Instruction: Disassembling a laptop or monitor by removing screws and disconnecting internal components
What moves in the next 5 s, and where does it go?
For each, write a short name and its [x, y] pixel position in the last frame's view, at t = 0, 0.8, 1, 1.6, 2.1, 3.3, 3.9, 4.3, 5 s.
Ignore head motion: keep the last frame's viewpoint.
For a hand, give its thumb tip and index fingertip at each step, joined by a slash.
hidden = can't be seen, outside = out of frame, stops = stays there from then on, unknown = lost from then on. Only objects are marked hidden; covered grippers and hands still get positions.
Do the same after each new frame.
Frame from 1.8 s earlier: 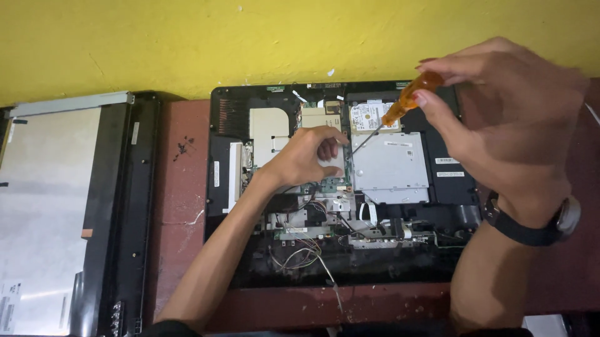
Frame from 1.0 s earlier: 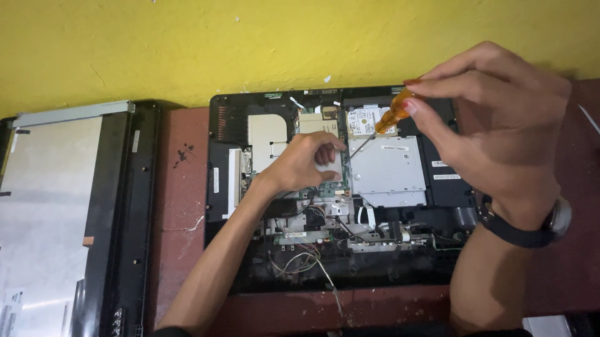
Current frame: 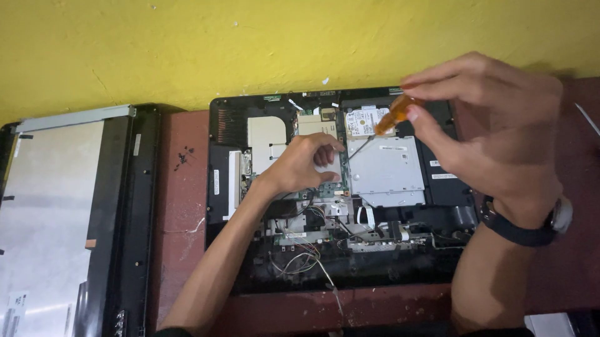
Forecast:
orange-handled screwdriver: [387, 123] [389, 124] [388, 127] [391, 119] [393, 121] [405, 118] [543, 137] [523, 164] [536, 174]
left hand: [339, 181]/[343, 153] [338, 181]/[342, 155] [339, 181]/[343, 154] [339, 181]/[343, 154] [338, 176]/[343, 156] [343, 173]/[346, 155] [340, 161]/[348, 158] [342, 170]/[347, 162] [353, 172]/[353, 171]
right hand: [398, 101]/[410, 99] [401, 103]/[408, 97] [392, 108]/[410, 104] [395, 108]/[406, 91] [387, 116]/[381, 88] [403, 109]/[413, 76] [541, 153]/[559, 159] [516, 179]/[523, 175] [465, 151]/[454, 149]

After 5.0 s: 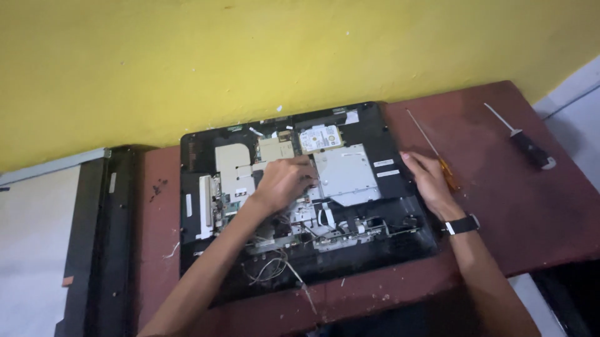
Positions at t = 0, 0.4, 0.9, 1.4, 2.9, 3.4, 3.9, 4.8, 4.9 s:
orange-handled screwdriver: [439, 159] [439, 159] [439, 159] [439, 159] [439, 159] [439, 159] [439, 159] [420, 159] [416, 169]
silver optical drive: [346, 175] [365, 172] [424, 166] [458, 115] [450, 115] stops
left hand: [312, 183]/[313, 183] [336, 183]/[337, 182] [322, 175]/[324, 174] [321, 179]/[323, 177] [378, 176]/[373, 149] [368, 176]/[368, 137] [311, 175]/[311, 142] [279, 170]/[289, 155] [272, 184]/[280, 167]
right hand: [401, 153]/[394, 154] [402, 160]/[400, 144] [440, 162]/[443, 146] [480, 108]/[488, 95] [385, 168]/[386, 172] [384, 158]/[383, 160] [466, 96]/[462, 96] [433, 178]/[439, 162] [440, 175]/[441, 162]

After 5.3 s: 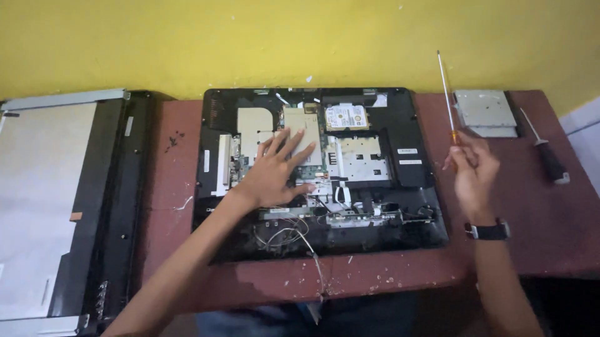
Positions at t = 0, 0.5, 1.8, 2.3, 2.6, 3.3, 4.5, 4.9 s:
orange-handled screwdriver: [454, 133] [388, 154] [339, 158] [356, 164] [352, 163] [357, 160] [325, 164] [303, 140]
white cable with connector: [311, 250] [310, 247] [299, 259] [299, 259] [299, 259] [287, 250] [243, 275] [243, 275]
left hand: [316, 188]/[317, 142] [292, 222]/[295, 226] [313, 258]/[315, 196] [289, 129]/[282, 129] [293, 127]/[287, 105] [299, 279]/[298, 279] [298, 216]/[302, 209] [293, 217]/[306, 212]
right hand: [453, 149]/[455, 134] [403, 172]/[404, 158] [363, 182]/[357, 161] [370, 181]/[370, 165] [369, 177]/[379, 165] [375, 175]/[385, 167] [369, 174]/[427, 175] [363, 175]/[388, 169]

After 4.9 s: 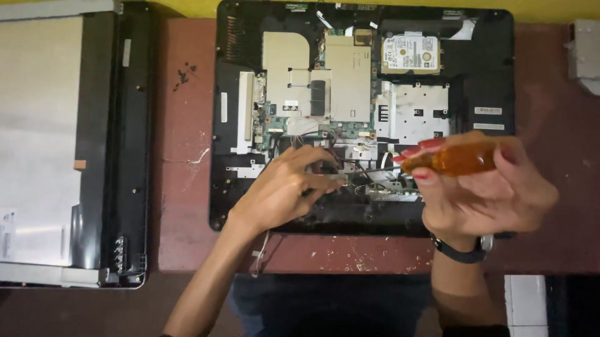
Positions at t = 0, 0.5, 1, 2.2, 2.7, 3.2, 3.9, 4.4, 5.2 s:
orange-handled screwdriver: [422, 163] [439, 166] [437, 165] [414, 180] [403, 169] [404, 168] [404, 161] [400, 167] [406, 167]
left hand: [325, 188]/[341, 184] [328, 189]/[340, 186] [329, 190]/[341, 186] [324, 188]/[336, 186] [323, 192]/[335, 183] [328, 194]/[331, 181] [328, 195]/[328, 180] [328, 195]/[330, 179] [342, 186]/[350, 179]
right hand: [440, 159]/[495, 164] [453, 162]/[537, 168] [443, 168]/[531, 162] [433, 171]/[488, 186] [408, 184]/[445, 166] [414, 165]/[445, 156] [420, 150]/[503, 148] [431, 158]/[435, 178] [396, 165]/[447, 152]

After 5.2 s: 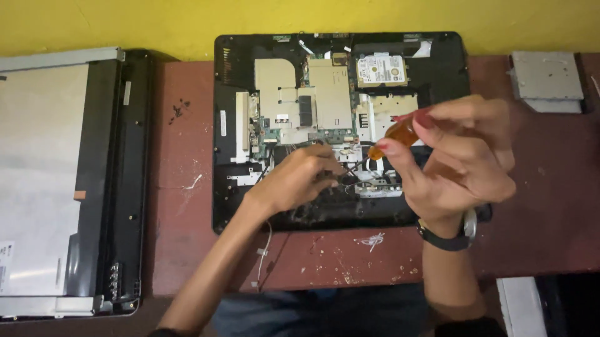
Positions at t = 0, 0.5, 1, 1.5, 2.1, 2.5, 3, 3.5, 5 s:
orange-handled screwdriver: [386, 145] [382, 150] [372, 152] [374, 146] [383, 141] [379, 141] [380, 140] [381, 142] [367, 156]
left hand: [336, 184]/[343, 177] [338, 192]/[341, 175] [334, 192]/[341, 177] [333, 188]/[340, 179] [333, 187]/[341, 176] [333, 187]/[339, 176] [323, 188]/[341, 175] stops
right hand: [378, 144]/[416, 129] [394, 136]/[415, 128] [391, 139]/[404, 125] [390, 139]/[417, 129] [402, 137]/[428, 115] [397, 131]/[419, 109] [401, 132]/[420, 115] [394, 139]/[416, 128] [384, 165]/[401, 155]

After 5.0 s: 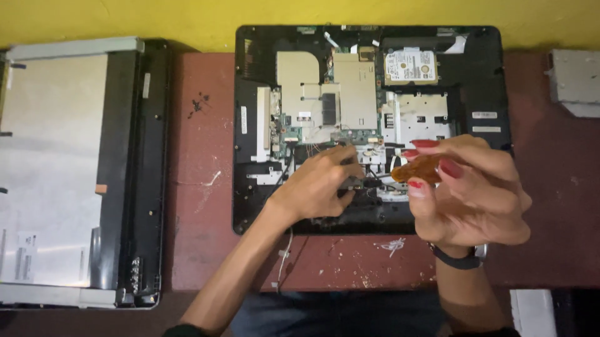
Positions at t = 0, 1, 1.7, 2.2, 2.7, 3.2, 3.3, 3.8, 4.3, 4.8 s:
orange-handled screwdriver: [405, 172] [410, 182] [415, 182] [414, 180] [418, 179] [416, 176] [415, 176] [415, 175] [414, 176] [417, 171]
right hand: [423, 182]/[446, 175] [427, 198]/[451, 178] [439, 187]/[462, 174] [437, 182]/[458, 177] [445, 181]/[465, 169] [435, 177]/[458, 172] [436, 183]/[458, 170] [432, 177]/[457, 171] [433, 189]/[454, 169] [434, 169]/[461, 161]

